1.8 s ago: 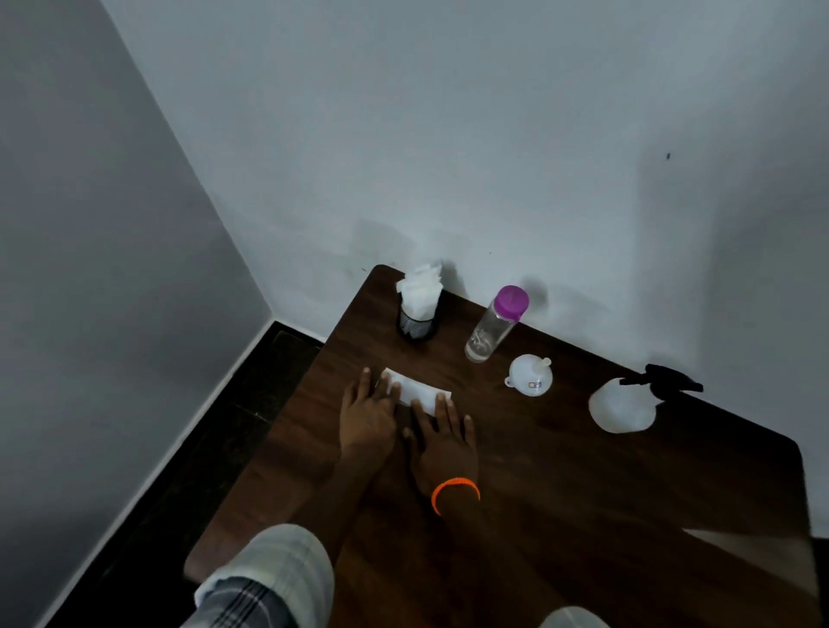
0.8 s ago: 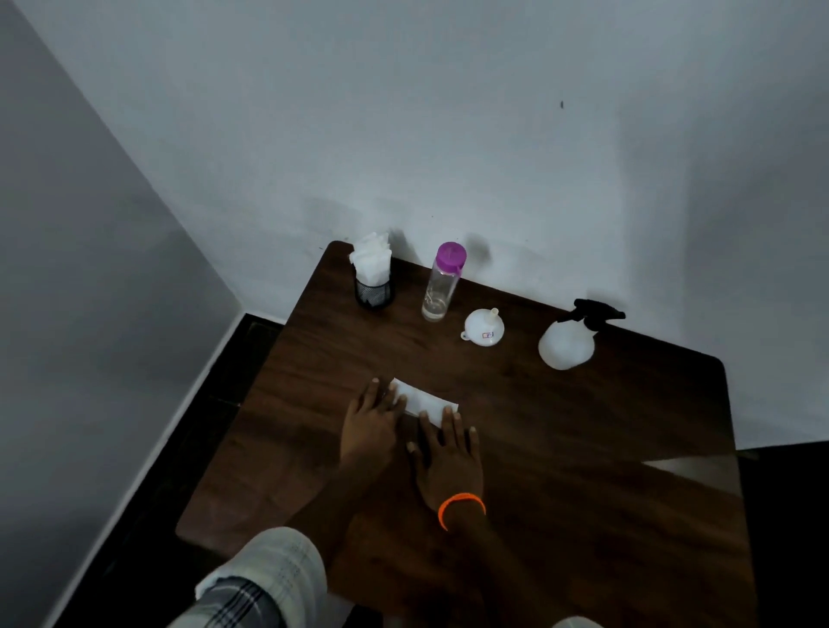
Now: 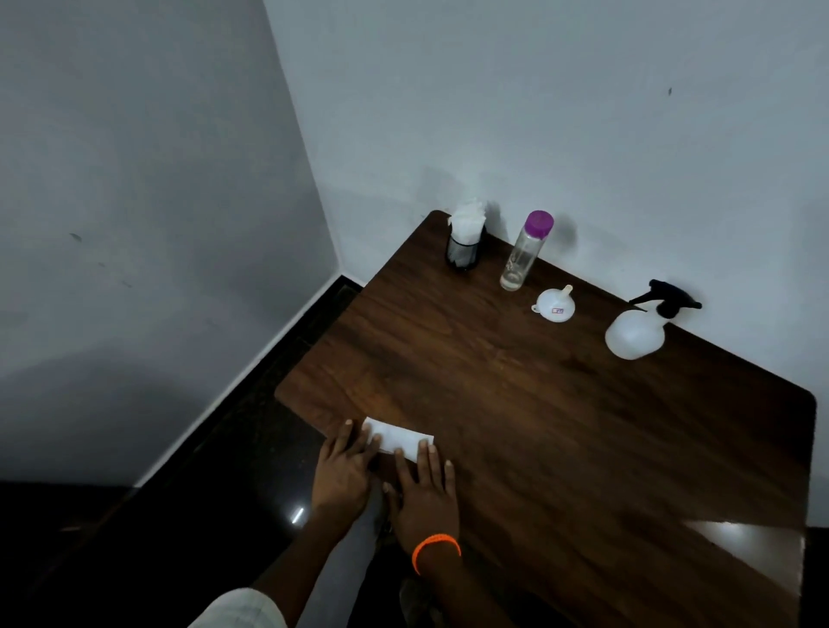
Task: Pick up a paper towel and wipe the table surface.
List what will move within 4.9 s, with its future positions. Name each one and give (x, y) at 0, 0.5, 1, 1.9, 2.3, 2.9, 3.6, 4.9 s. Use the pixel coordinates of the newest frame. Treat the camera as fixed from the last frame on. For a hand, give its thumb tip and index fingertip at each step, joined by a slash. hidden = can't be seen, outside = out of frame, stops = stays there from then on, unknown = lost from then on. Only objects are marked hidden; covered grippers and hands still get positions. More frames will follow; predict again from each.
white paper towel: (398, 439) (454, 474) (505, 410) (592, 358) (583, 410) (522, 490) (574, 539) (675, 384)
left hand: (370, 480)/(374, 463) (435, 521)/(425, 501) (479, 433)/(478, 413) (566, 371)/(577, 349) (551, 425)/(565, 396) (493, 542)/(482, 506) (555, 578)/(554, 522) (669, 406)/(661, 375)
right hand: (388, 490)/(398, 465) (448, 529)/(454, 493) (493, 449)/(501, 425) (584, 384)/(598, 366) (567, 441)/(584, 419) (507, 548)/(522, 512) (562, 605)/(571, 568) (677, 413)/(682, 394)

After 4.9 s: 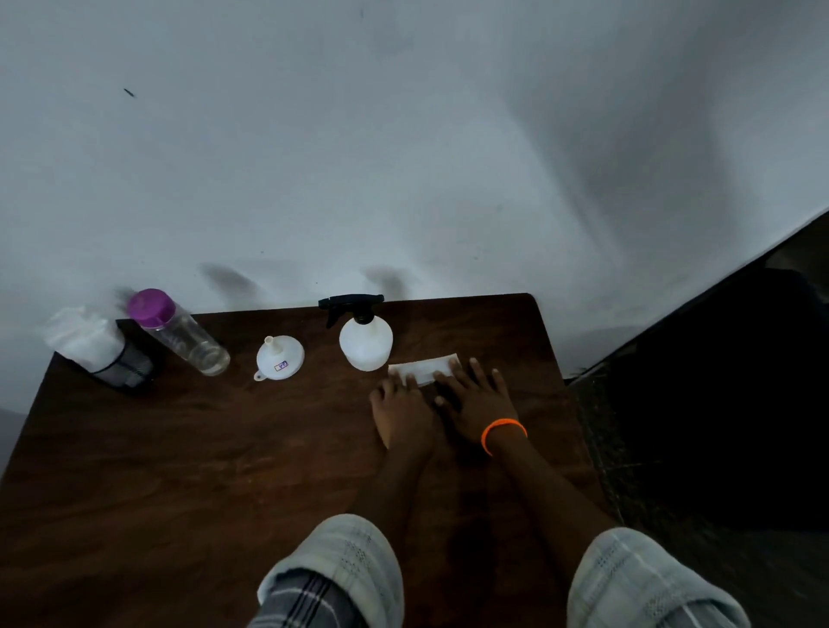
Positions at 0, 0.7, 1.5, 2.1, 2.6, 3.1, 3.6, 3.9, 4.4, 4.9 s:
white paper towel: (424, 370) (459, 445) outside (526, 585) (507, 464) (488, 363) (515, 352) (540, 391) (575, 502) (608, 625)
left hand: (426, 400)/(409, 369) (444, 482)/(438, 444) outside outside/(508, 595) (504, 502)/(488, 461) (482, 388)/(470, 362) (504, 376)/(497, 351) (529, 416)/(518, 389) (561, 538)/(549, 497) outside/(584, 621)
right hand: (440, 397)/(438, 370) (467, 488)/(472, 448) outside outside/(543, 610) (530, 498)/(522, 459) (503, 389)/(502, 367) (525, 380)/(528, 357) (551, 420)/(552, 397) (592, 550)/(584, 507) outside

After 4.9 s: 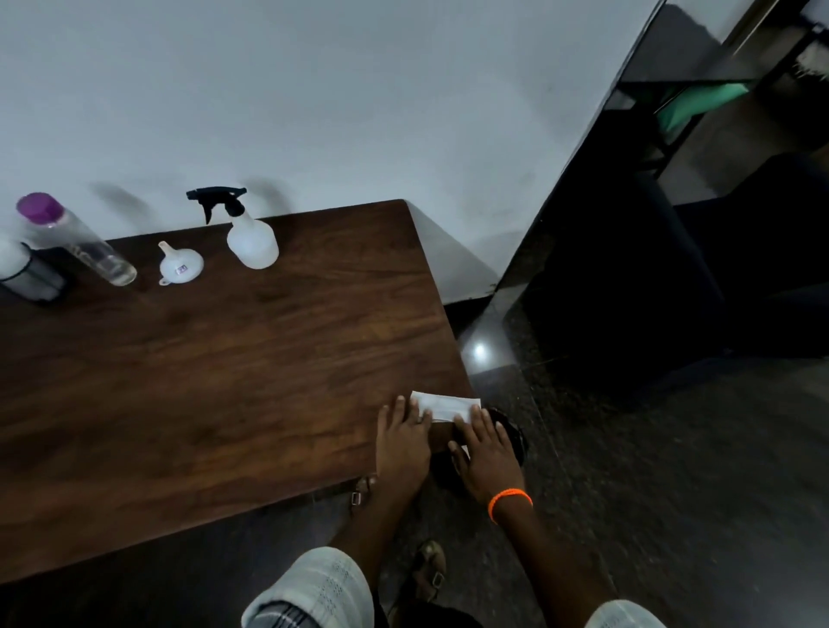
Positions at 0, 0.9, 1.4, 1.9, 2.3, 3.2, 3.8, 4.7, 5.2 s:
white paper towel: (446, 408) (336, 473) (195, 508) (58, 550) (8, 537) (29, 495) (102, 427) (458, 379) (543, 407)
left hand: (425, 435)/(427, 407) (325, 521)/(312, 487) (149, 570)/(174, 519) (17, 618)/(42, 600) outside outside/(7, 502) (93, 448)/(97, 437) (452, 398)/(452, 388) (534, 419)/(536, 422)
right hand: (454, 447)/(458, 430) (353, 515)/(359, 485) (223, 550)/(237, 513) (90, 594)/(109, 553) (36, 578)/(58, 545) (57, 486)/(65, 476) (116, 444)/(106, 432) (452, 395)/(463, 387) (536, 419)/(547, 412)

